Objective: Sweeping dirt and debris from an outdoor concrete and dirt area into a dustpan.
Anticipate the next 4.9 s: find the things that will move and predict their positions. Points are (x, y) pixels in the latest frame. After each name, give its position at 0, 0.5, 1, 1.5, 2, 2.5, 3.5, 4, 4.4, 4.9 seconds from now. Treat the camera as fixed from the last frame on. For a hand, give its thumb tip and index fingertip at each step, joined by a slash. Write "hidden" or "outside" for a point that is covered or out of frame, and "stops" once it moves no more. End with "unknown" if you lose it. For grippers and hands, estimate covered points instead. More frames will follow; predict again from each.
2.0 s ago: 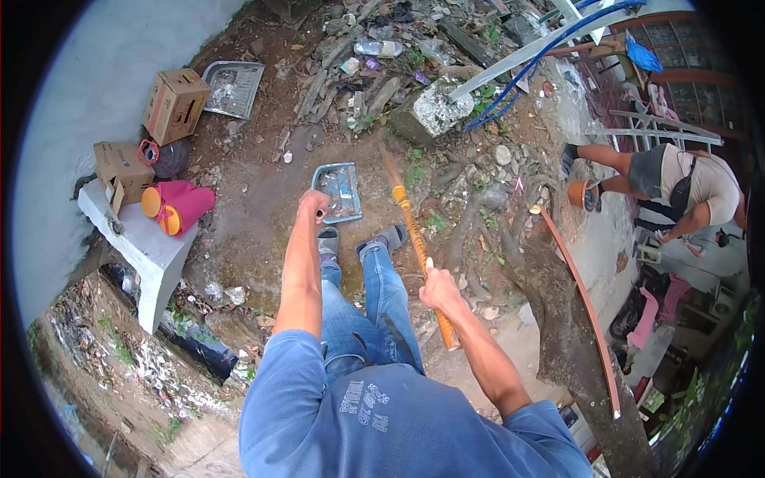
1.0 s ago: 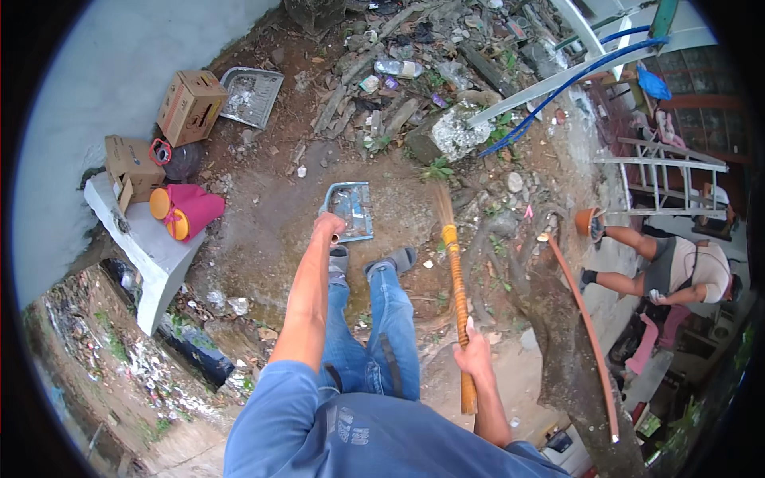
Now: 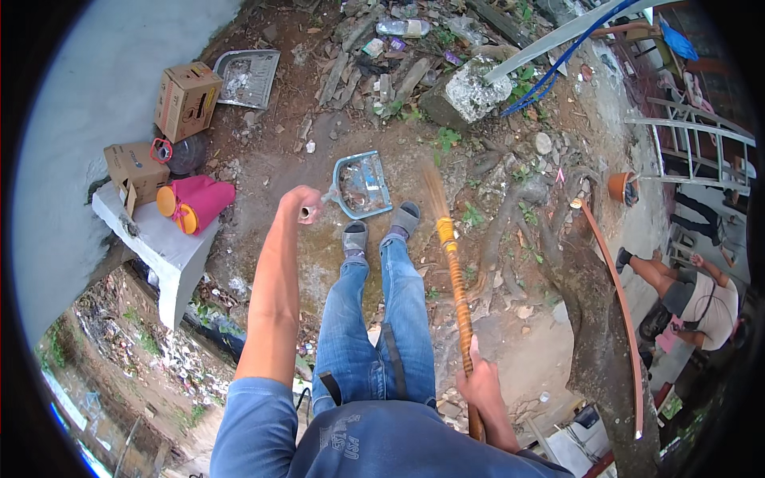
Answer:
blue long-handled dustpan: (359, 185) (346, 190) (342, 193) (339, 192) (340, 192) (343, 192) (340, 192) (336, 188) (332, 188) (327, 194)
stick broom with orange handle: (458, 287) (394, 303) (439, 299) (440, 314) (458, 324) (472, 324) (504, 294) (393, 315) (435, 303) (435, 245)
left hand: (323, 207)/(320, 208) (319, 208)/(316, 210) (311, 214)/(308, 213) (311, 211)/(311, 214) (309, 211)/(307, 213) (311, 209)/(309, 213) (302, 211)/(298, 211) (305, 200)/(306, 201) (302, 203)/(301, 203) (292, 217)/(292, 220)
right hand: (463, 371)/(478, 340) (433, 388)/(441, 353) (469, 383)/(474, 350) (473, 389)/(474, 358) (497, 396)/(498, 369) (516, 408)/(516, 376) (518, 384)/(530, 352) (433, 402)/(437, 368) (454, 391)/(466, 360) (448, 323)/(462, 291)

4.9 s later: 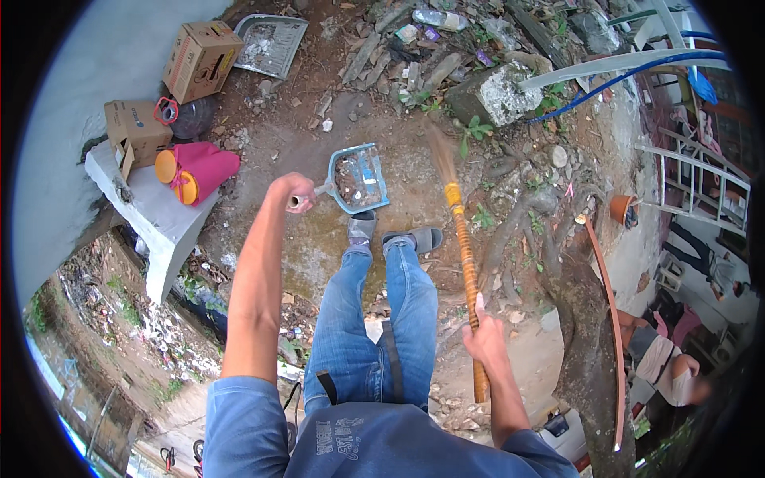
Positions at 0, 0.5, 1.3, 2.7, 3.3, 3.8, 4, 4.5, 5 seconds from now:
blue long-handled dustpan: (355, 179) (348, 178) (326, 185) (330, 187) (334, 185) (340, 177) (338, 178) (343, 179) (344, 181)
stick broom with orange handle: (465, 249) (426, 292) (416, 272) (444, 269) (415, 301) (436, 292) (408, 297) (435, 288) (432, 296)
right hand: (470, 328)/(486, 297) (456, 380)/(464, 343) (452, 347)/(456, 309) (459, 357)/(469, 322) (449, 387)/(453, 352) (444, 372)/(460, 340) (435, 382)/(445, 348) (446, 370)/(457, 339) (448, 382)/(458, 350)

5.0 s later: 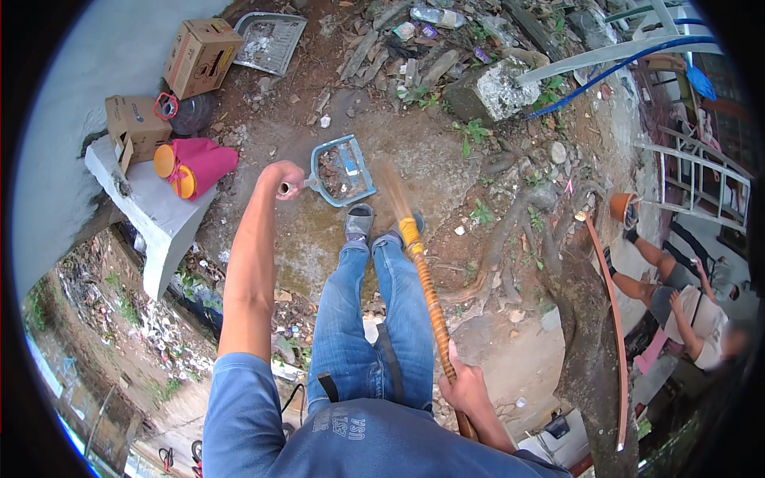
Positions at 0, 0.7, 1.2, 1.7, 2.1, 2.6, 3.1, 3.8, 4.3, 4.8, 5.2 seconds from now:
blue long-handled dustpan: (339, 172) (342, 172) (337, 172) (339, 169) (339, 171) (338, 172) (340, 172) (366, 166) (398, 161) (408, 167) (413, 170)
stick broom with orange handle: (428, 288) (428, 278) (407, 286) (394, 292) (450, 283) (412, 296) (403, 305) (525, 257) (493, 277) (456, 297) (487, 295)
left hand: (301, 188)/(299, 189) (301, 184)/(299, 188) (304, 184)/(304, 184) (303, 185)/(303, 185) (302, 187)/(303, 185) (302, 188)/(302, 190) (308, 186)/(309, 185) (306, 196)/(302, 199) (330, 176)/(325, 178) (356, 169)/(352, 172) (348, 173)/(344, 178)
right hand: (445, 378)/(455, 344) (442, 369)/(452, 335) (437, 379)/(443, 345) (431, 377)/(434, 343) (459, 376)/(469, 344) (440, 388)/(445, 354) (437, 391)/(442, 356) (509, 333)/(528, 307) unknown

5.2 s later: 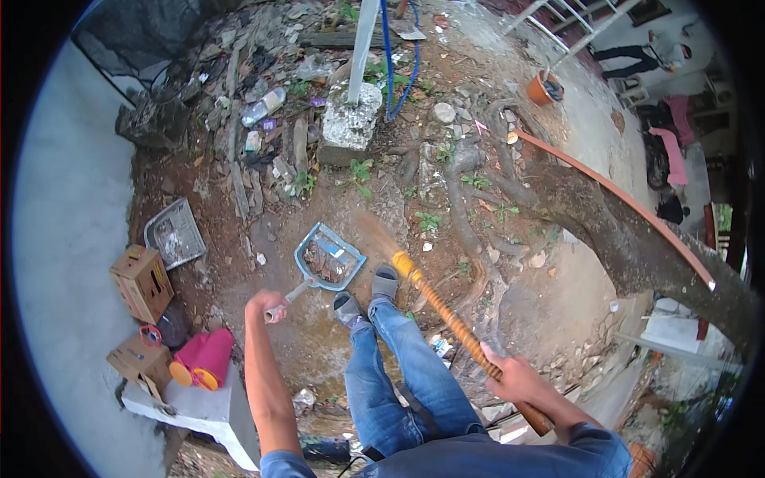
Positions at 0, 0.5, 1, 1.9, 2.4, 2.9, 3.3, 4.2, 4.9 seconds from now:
blue long-handled dustpan: (326, 259) (326, 258) (313, 295) (237, 368) (317, 469) outside outside outside outside
stick broom with orange handle: (446, 313) (420, 357) (467, 339) (433, 273) (343, 381) (275, 449) outside outside outside
left hand: (286, 303)/(286, 309) (288, 302)/(287, 306) (326, 377)/(327, 382) (355, 420)/(371, 426) (392, 442)/(406, 437) (388, 460)/(393, 454) outside outside outside
right hand: (492, 382)/(490, 343) (472, 413)/(466, 378) (485, 391)/(493, 377) (419, 287)/(423, 287) (345, 314)/(347, 313) (285, 449)/(277, 438) outside outside outside

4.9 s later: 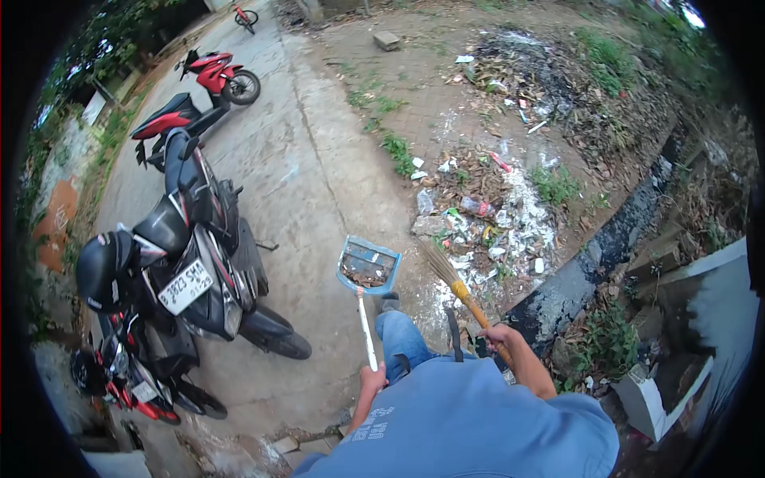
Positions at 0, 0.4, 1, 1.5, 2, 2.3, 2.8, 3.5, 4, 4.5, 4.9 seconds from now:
blue long-handled dustpan: (367, 269) (426, 153) (485, 100) (496, 126) (495, 134) (507, 130) (576, 346) outside outside (250, 470) (204, 476)
stick broom with orange handle: (476, 313) (472, 337) (448, 358) (436, 350) (424, 352) (416, 362) (403, 405) (330, 404) (308, 400) (256, 408) (214, 412)
left hand: (386, 365)/(386, 374) (385, 238)/(377, 234) (423, 153)/(422, 152) (413, 182)/(407, 184) (396, 191)/(390, 193) (405, 212)/(398, 212) (470, 306)/(457, 296) (426, 433)/(434, 431) (365, 471)/(372, 472) (306, 472)/outside outside
right hand: (478, 335)/(488, 340) (455, 345)/(455, 353) (431, 362)/(428, 367) (420, 346)/(411, 351) (407, 353)/(399, 358) (400, 361)/(398, 366) (384, 395)/(378, 391) (329, 385)/(324, 377) (312, 379)/(313, 371) (265, 399)/(267, 392) (220, 407)/(222, 401)

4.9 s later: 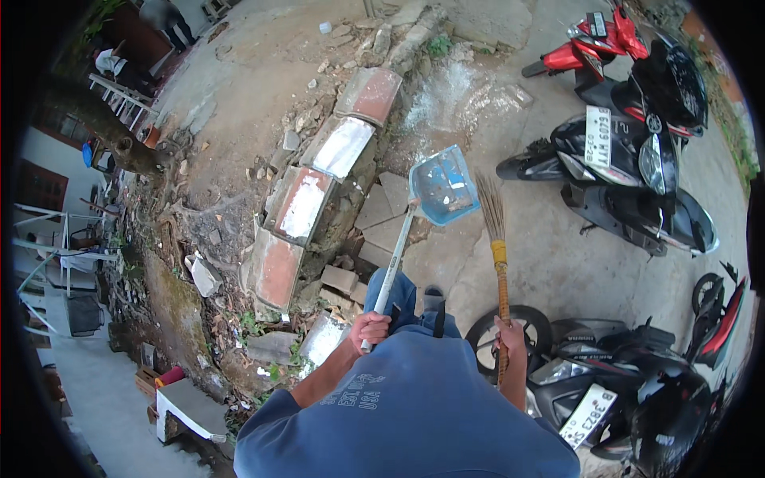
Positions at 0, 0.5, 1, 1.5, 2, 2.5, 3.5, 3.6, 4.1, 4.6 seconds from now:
blue long-handled dustpan: (441, 189) (356, 54) (239, 82) (251, 84) outside outside outside outside outside outside
stick broom with orange handle: (502, 287) (462, 181) (402, 58) (360, 48) (452, 66) (508, 42) outside outside outside outside
left hand: (381, 317)/(370, 322) (340, 214)/(332, 221) (281, 170)/(276, 178) (309, 156)/(300, 161) (367, 74)/(359, 77) (448, 24)/(439, 27) outside outside outside outside
right hand: (497, 318)/(499, 325) (459, 214)/(466, 221) (409, 73)/(418, 78) (364, 58)/(374, 63) (449, 85)/(456, 89) (504, 52)/(507, 56) outside outside outside outside

